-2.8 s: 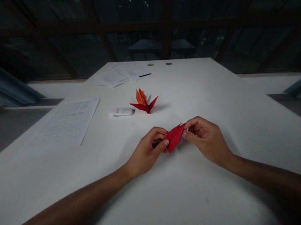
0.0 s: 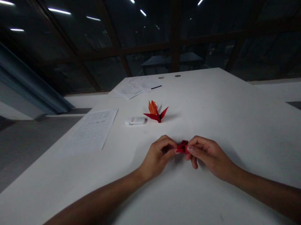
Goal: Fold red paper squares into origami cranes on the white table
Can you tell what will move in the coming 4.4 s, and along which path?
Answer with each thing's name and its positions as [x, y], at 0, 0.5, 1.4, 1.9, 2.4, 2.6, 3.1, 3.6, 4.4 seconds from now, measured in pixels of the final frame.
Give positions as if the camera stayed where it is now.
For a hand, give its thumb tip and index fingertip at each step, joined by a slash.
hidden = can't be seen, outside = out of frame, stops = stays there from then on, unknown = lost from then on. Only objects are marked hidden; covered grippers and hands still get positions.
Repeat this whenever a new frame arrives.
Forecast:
red origami crane with bent head: [182, 148] [174, 138] [173, 139] [175, 137] [174, 136] [173, 142] [176, 144] [176, 141] [174, 144]
left hand: [180, 150]/[178, 151] [162, 132]/[161, 136] [160, 134]/[158, 133] [159, 131]/[155, 130] [158, 130]/[156, 132] [160, 132]/[158, 133] [162, 133]/[161, 136] [168, 136]/[162, 128] [168, 137]/[163, 131]
right hand: [187, 146]/[188, 152] [191, 137]/[195, 145] [193, 139]/[197, 147] [195, 137]/[199, 145] [195, 137]/[199, 144] [190, 141]/[192, 142] [187, 145]/[184, 138] [188, 146]/[186, 146] [188, 149]/[186, 151]

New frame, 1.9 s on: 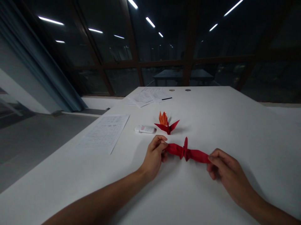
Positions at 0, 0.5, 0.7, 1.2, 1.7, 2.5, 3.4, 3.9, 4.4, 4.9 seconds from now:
red origami crane with bent head: [185, 152] [184, 150] [183, 157] [186, 160] [186, 157] [184, 159] [185, 161] [184, 164] [183, 161] [186, 168]
left hand: [169, 143]/[166, 141] [169, 142]/[166, 144] [171, 144]/[168, 146] [173, 146]/[171, 149] [178, 150]/[172, 140] [179, 151]/[173, 144] [180, 150]/[177, 148] [180, 151]/[176, 146] [177, 147]/[172, 142] [183, 155]/[179, 147]
right hand: [206, 155]/[211, 166] [206, 155]/[210, 164] [201, 159]/[203, 160] [198, 162]/[194, 154] [198, 164]/[196, 164] [198, 168]/[196, 170] [197, 169]/[194, 170] [196, 176]/[193, 182] [196, 178]/[190, 180] [197, 173]/[203, 179]

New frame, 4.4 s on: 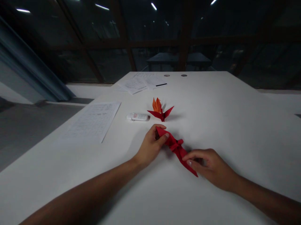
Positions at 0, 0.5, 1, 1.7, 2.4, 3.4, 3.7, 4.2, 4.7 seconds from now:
red origami crane with bent head: [176, 147] [178, 153] [177, 163] [182, 153] [183, 148] [178, 135] [178, 134] [184, 147] [181, 141]
left hand: [170, 134]/[165, 130] [176, 142]/[172, 134] [180, 148]/[180, 136] [176, 144]/[176, 137] [176, 141]/[175, 144] [177, 143]/[173, 130] [175, 141]/[174, 130] [184, 154]/[180, 142] [177, 151]/[178, 143]
right hand: [188, 162]/[182, 164] [190, 158]/[195, 162] [186, 160]/[184, 162] [186, 155]/[184, 156] [189, 150]/[187, 151] [189, 165]/[182, 139] [190, 167]/[182, 153] [199, 143]/[200, 138] [199, 146]/[194, 147]

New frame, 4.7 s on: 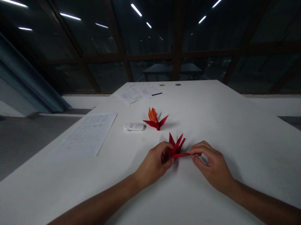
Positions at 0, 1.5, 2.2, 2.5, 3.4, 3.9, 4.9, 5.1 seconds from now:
red origami crane with bent head: [176, 150] [173, 165] [179, 148] [179, 153] [179, 153] [182, 151] [213, 121] [213, 121]
left hand: [173, 160]/[174, 152] [177, 172]/[179, 160] [170, 157]/[171, 137] [177, 159]/[174, 147] [179, 165]/[176, 147] [176, 158]/[177, 146] [152, 138]/[153, 131] [153, 137]/[154, 131]
right hand: [193, 154]/[189, 155] [183, 165]/[176, 155] [187, 153]/[179, 152] [185, 156]/[182, 163] [181, 167]/[179, 164] [188, 153]/[187, 162] unknown

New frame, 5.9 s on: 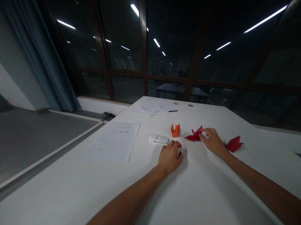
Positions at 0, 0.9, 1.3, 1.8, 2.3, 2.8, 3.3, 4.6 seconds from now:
red origami crane: [195, 136] [194, 137] [191, 152] [192, 152] [192, 156] [190, 156] stops
left hand: [180, 154]/[182, 148] [180, 151]/[181, 147] [191, 155]/[187, 157] [193, 156]/[189, 147] [192, 155]/[191, 150] [191, 153]/[190, 150] stops
right hand: [201, 133]/[200, 131] [197, 136]/[193, 139] [196, 153]/[190, 151] [195, 155]/[194, 145] [199, 152]/[196, 150] [198, 155]/[196, 150] [199, 152]/[196, 151] [202, 146]/[200, 146]

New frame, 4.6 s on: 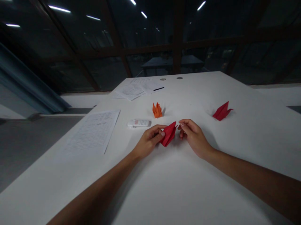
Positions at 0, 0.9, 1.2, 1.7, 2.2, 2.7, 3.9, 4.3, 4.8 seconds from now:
left hand: [166, 133]/[169, 128] [171, 140]/[170, 129] [168, 134]/[165, 126] [167, 133]/[166, 129] [172, 140]/[168, 130] [171, 137]/[165, 135] [168, 135]/[168, 129] [170, 136]/[167, 133] [168, 132]/[164, 134]
right hand: [180, 124]/[179, 124] [175, 130]/[175, 128] [175, 128]/[176, 130] [172, 136]/[173, 135] [170, 139]/[169, 137] [171, 140]/[169, 136] [173, 139]/[169, 131] [172, 139]/[173, 138] [175, 133]/[176, 133]

